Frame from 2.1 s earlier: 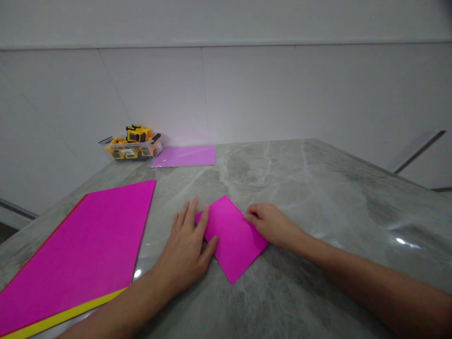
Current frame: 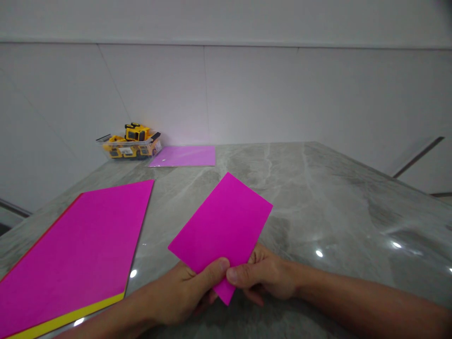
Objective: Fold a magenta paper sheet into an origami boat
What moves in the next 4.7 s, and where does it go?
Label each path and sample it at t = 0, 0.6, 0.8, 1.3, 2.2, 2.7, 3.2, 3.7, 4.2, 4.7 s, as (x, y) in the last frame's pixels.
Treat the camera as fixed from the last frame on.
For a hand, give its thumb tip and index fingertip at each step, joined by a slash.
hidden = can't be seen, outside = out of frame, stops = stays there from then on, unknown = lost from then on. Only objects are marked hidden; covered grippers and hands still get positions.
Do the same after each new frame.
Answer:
small folded magenta paper: (222, 233) (221, 240) (223, 242) (218, 236) (214, 231) (210, 230) (220, 227) (223, 229) (216, 229) (210, 224)
right hand: (232, 279)/(239, 302) (233, 291)/(236, 319) (235, 291)/(248, 311) (233, 264)/(252, 291) (240, 251)/(256, 263) (247, 237)/(270, 269) (231, 265)/(241, 281) (230, 253)/(239, 285) (238, 242)/(260, 263) (246, 215)/(266, 251)

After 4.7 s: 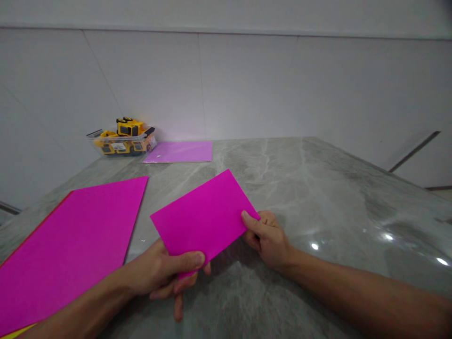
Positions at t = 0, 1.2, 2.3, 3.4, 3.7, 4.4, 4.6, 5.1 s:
small folded magenta paper: (205, 221) (233, 211) (205, 214) (201, 212) (203, 207) (210, 225) (216, 238) (226, 236)
left hand: (207, 255)/(209, 271) (221, 257)/(218, 286) unknown
right hand: (242, 211)/(262, 248) (220, 244)/(231, 279) (237, 227)/(256, 259) (230, 241)/(247, 271) (232, 224)/(254, 250) (243, 215)/(232, 210) (236, 219)/(231, 211) (239, 208)/(236, 205)

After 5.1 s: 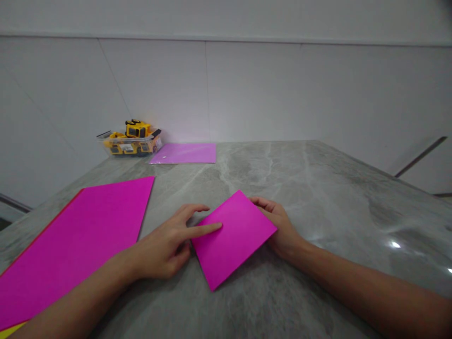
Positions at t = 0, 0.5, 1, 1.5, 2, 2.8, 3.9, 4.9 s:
small folded magenta paper: (232, 234) (229, 231) (231, 237) (232, 245) (235, 249) (236, 247) stops
left hand: (187, 245)/(223, 224) (201, 226)/(214, 212) (213, 272)/(225, 229) (213, 291)/(229, 239) (212, 289)/(232, 239) (210, 283)/(233, 238) (208, 288)/(235, 235) (207, 290)/(231, 234)
right hand: (244, 208)/(241, 205) (242, 260)/(233, 259) (246, 264)/(232, 261) (238, 261)/(231, 268) (230, 257)/(237, 261) (226, 248)/(241, 253) (226, 246)/(243, 254) (218, 242)/(227, 244)

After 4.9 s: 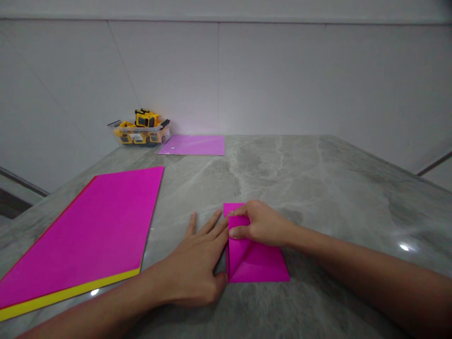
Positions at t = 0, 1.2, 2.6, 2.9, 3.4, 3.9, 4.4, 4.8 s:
right hand: (229, 233)/(238, 235) (227, 216)/(241, 227) (228, 216)/(234, 222) (229, 216)/(235, 223) (232, 215)/(236, 225) (229, 217)/(238, 227) (230, 217)/(234, 226) (227, 215)/(231, 223)

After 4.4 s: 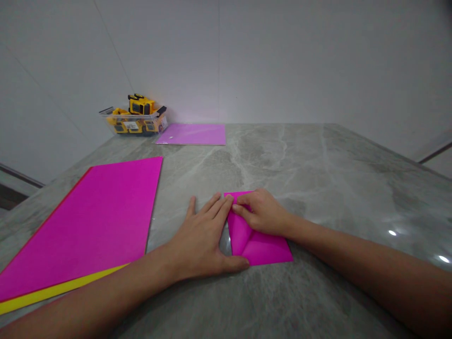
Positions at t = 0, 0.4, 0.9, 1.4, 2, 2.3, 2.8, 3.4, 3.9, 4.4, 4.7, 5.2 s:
small folded magenta paper: (253, 227) (252, 226) (251, 225) (251, 225) (251, 223) (251, 222) (251, 223) (251, 221) (250, 211) (251, 205) (251, 204) (249, 202)
left hand: (249, 266)/(235, 200) (243, 244)/(235, 198) unknown
right hand: (234, 208)/(238, 216) (231, 205)/(235, 213) (232, 205)/(234, 211) (231, 204)/(234, 212) (231, 204)/(239, 212) (230, 204)/(238, 211) (231, 204)/(235, 210) (232, 209)/(243, 178) (238, 227)/(260, 180) (241, 220)/(257, 174) (241, 218)/(257, 174) (243, 216)/(255, 173)

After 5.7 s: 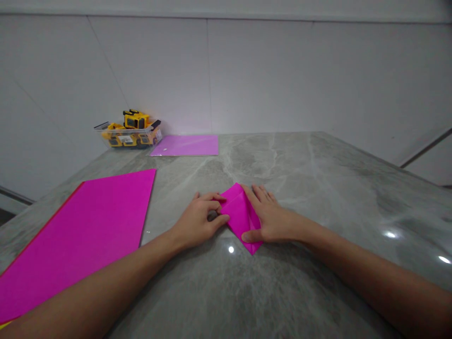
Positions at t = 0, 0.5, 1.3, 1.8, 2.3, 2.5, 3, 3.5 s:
small folded magenta paper: (242, 214) (241, 215) (240, 215) (239, 216) (234, 212) (232, 211) (225, 205) (224, 204)
left hand: (229, 218)/(224, 223) (226, 213)/(226, 210) (223, 213)/(223, 216) (228, 244)/(237, 228) (232, 257)/(236, 226) (230, 257)/(236, 224) (226, 249)/(233, 221) (230, 231)/(232, 219)

